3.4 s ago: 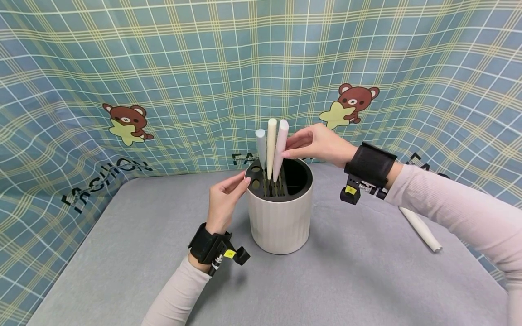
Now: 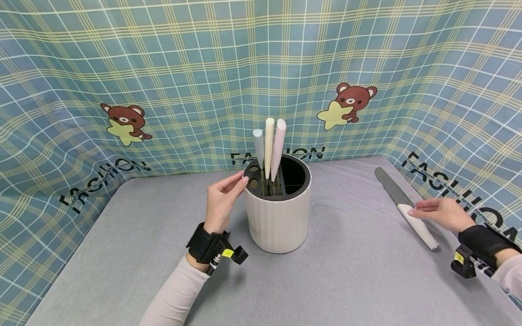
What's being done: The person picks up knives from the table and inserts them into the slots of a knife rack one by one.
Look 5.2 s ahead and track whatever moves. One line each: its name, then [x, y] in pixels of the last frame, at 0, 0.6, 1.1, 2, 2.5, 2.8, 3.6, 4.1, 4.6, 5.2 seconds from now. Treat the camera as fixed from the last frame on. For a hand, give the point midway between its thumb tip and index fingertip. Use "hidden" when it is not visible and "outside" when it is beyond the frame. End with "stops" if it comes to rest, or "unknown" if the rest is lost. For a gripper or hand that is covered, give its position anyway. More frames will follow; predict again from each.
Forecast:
white-handled knife: [405, 208] [405, 208] [405, 208] [406, 208] [409, 204] [412, 199] [414, 185] [413, 177] [412, 171] [404, 165]
right hand: [416, 210] [416, 219] [416, 224] [419, 229] [424, 218] [426, 210] [432, 191] [433, 178] [432, 169] [423, 158]

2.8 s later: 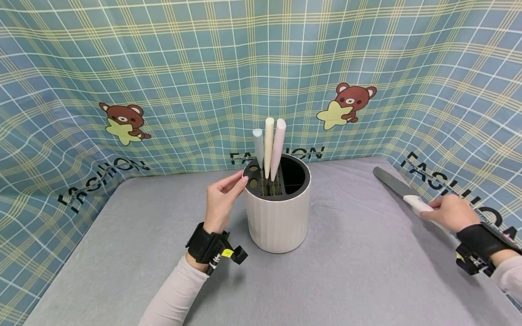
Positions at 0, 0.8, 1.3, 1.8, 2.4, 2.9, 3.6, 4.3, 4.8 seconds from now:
white-handled knife: [411, 199] [413, 185] [413, 177] [411, 171] [404, 165] [395, 160] [383, 159] [371, 166] [366, 171]
right hand: [425, 210] [431, 191] [432, 179] [432, 169] [423, 158] [413, 149] [397, 145] [385, 151] [379, 155]

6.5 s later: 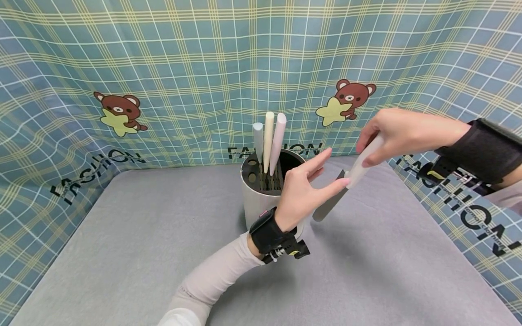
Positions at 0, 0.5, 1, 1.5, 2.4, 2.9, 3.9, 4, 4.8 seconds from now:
left hand: [340, 165] [358, 169] [360, 172] [359, 171] [356, 176] [350, 172] [264, 160] [257, 159] [238, 161]
right hand: [363, 161] [361, 162] [358, 167] [355, 160] [355, 163] [356, 159] [357, 155] [357, 154] [360, 150]

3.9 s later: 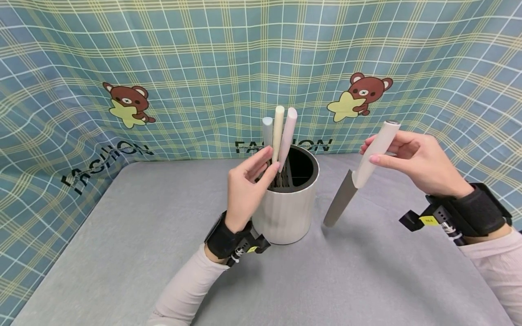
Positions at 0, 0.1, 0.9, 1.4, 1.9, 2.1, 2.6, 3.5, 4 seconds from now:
white-handled knife: [360, 177] [360, 177] [360, 173] [370, 166] [385, 159] [392, 158] [404, 152] [403, 140] [387, 134]
left hand: [274, 156] [266, 155] [246, 157] [251, 159] [251, 160] unknown
right hand: [372, 153] [372, 152] [376, 148] [394, 135] [419, 127] [428, 125] [446, 123] [448, 115] [431, 109]

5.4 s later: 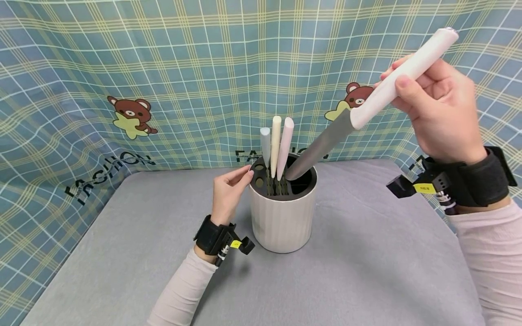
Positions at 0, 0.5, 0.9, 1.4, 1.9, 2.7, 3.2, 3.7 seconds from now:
white-handled knife: [357, 118] [353, 118] [354, 119] [353, 120] [323, 136] [308, 150] [302, 155] [294, 166]
right hand: [397, 75] [390, 75] [391, 77] [390, 77] [347, 100] [322, 119] [317, 129] [305, 142]

